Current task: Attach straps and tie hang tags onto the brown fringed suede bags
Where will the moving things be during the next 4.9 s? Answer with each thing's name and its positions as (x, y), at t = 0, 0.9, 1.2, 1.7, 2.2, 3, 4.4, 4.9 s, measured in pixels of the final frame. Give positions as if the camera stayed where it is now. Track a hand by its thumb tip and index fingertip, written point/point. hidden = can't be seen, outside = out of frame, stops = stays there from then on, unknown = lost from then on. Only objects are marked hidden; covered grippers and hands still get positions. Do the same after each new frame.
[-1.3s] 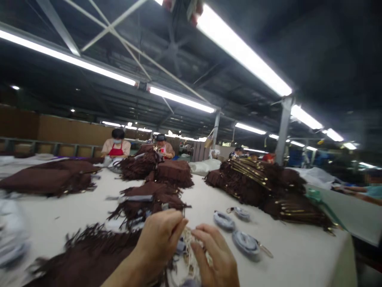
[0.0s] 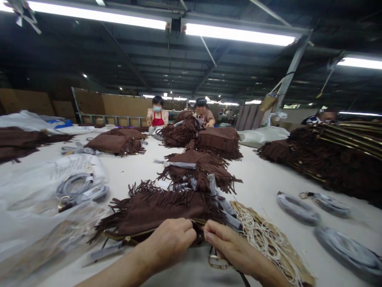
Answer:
brown fringed suede bag with gold zipper: (158, 214) (163, 206) (162, 207) (161, 208) (161, 207) (162, 208) (158, 209) (158, 212)
coiled plastic-wrapped strap with gold clasp: (230, 268) (230, 268) (230, 268) (225, 249) (223, 246) (225, 251) (220, 276) (224, 254)
left hand: (189, 236)/(190, 241) (184, 225)/(189, 224) (184, 225)/(193, 217) (185, 222)/(191, 215) (184, 219)/(192, 210) unknown
right hand: (204, 234)/(210, 244) (203, 226)/(203, 236) (201, 221)/(202, 232) (199, 218)/(202, 227) (200, 219)/(203, 228) (201, 219)/(202, 227) (201, 224)/(201, 232) (208, 225)/(199, 225)

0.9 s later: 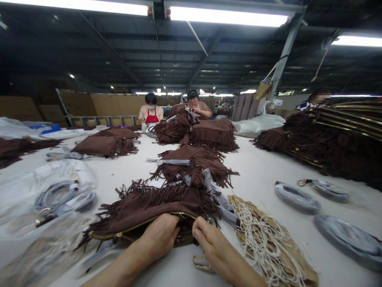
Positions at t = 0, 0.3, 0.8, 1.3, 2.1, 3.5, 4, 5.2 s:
brown fringed suede bag with gold zipper: (152, 210) (152, 211) (150, 212) (150, 212) (150, 214) (147, 214) (146, 219) (147, 221)
coiled plastic-wrapped strap with gold clasp: (206, 265) (206, 265) (212, 266) (211, 262) (213, 267) outside (211, 273) (209, 284)
left hand: (177, 228)/(183, 225) (177, 228)/(187, 218) (178, 224)/(185, 215) (177, 221)/(186, 210) unknown
right hand: (196, 229)/(197, 239) (193, 224)/(196, 235) (191, 220)/(195, 229) (192, 222)/(197, 231) (194, 221)/(195, 229) (194, 226)/(195, 234) (201, 228)/(192, 228) (208, 249)/(208, 250)

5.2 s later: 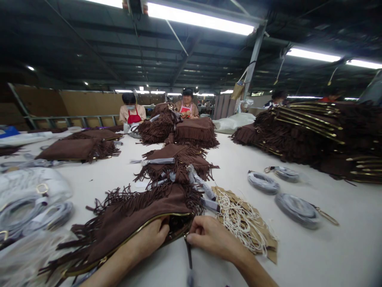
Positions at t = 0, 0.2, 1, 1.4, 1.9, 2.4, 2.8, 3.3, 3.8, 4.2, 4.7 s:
coiled plastic-wrapped strap with gold clasp: (190, 267) (190, 269) (191, 270) (189, 271) (191, 276) (183, 261) (178, 255) (177, 251) (175, 249) (172, 252) (183, 251)
left hand: (166, 223)/(175, 216) (166, 223)/(174, 217) (169, 222)/(172, 231) (175, 235)/(172, 240) (183, 237)/(187, 248) (180, 228)/(183, 235) (184, 223)/(180, 230) (179, 227)/(180, 233) (177, 225)/(178, 231) (180, 225)/(178, 230) (175, 209)/(177, 201)
right hand: (191, 239)/(192, 239) (192, 231)/(194, 236) (192, 231)/(193, 238) (188, 233)/(187, 235) (186, 229)/(189, 233) (187, 220)/(187, 227) (196, 239)/(186, 228) (196, 232)/(188, 228) (184, 235)/(180, 226) (179, 230)/(179, 237) (179, 220)/(182, 229)

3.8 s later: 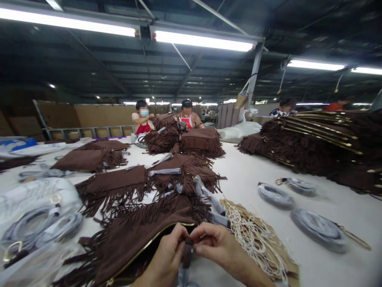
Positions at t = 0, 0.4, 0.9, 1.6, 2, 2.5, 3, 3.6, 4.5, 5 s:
brown fringed suede bag with gold zipper: (140, 238) (142, 237) (139, 236) (142, 235) (143, 235) (142, 236) (143, 236) (145, 234) (148, 234) (153, 244)
coiled plastic-wrapped strap with gold clasp: (185, 269) (182, 273) (195, 272) (183, 271) (186, 270) (182, 270) (182, 270) hidden hidden hidden
left hand: (187, 242)/(187, 249) (190, 241)/(188, 248) (185, 224)/(186, 215) (193, 235)/(193, 237) (188, 234)/(185, 246) (189, 231)/(183, 242) (189, 229)/(183, 241) (191, 234)/(184, 246) (126, 275)/(151, 239) (138, 236)/(131, 249)
right hand: (194, 254)/(190, 243) (189, 247)/(189, 255) (189, 237)/(192, 247) (193, 237)/(194, 245) (195, 229)/(196, 237) (191, 235)/(191, 243) (191, 234)/(191, 244) (191, 236)/(194, 250) unknown

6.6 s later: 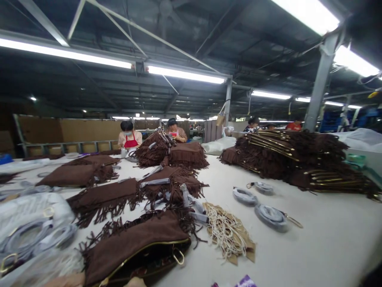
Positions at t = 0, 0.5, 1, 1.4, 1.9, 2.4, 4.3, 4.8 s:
brown fringed suede bag with gold zipper: hidden (135, 247) (136, 249) (125, 250) (126, 250) (126, 251) hidden hidden
kraft hang tag with white string: hidden hidden hidden hidden hidden hidden (221, 219) (227, 189)

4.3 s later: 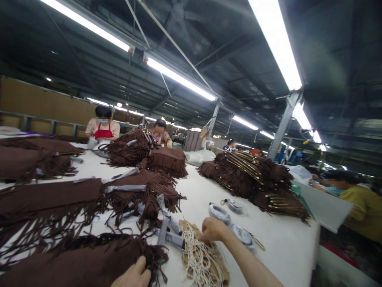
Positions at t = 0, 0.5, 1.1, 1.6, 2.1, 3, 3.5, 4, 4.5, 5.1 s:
kraft hang tag with white string: (197, 242) (210, 208) (190, 210) (203, 273) outside outside outside outside outside outside
right hand: (198, 233)/(204, 235) (217, 204)/(215, 211) (202, 205)/(198, 214) (208, 259)/(198, 242) outside outside (158, 277)/outside (155, 282)/outside (155, 277)/outside (157, 266)/(156, 283)

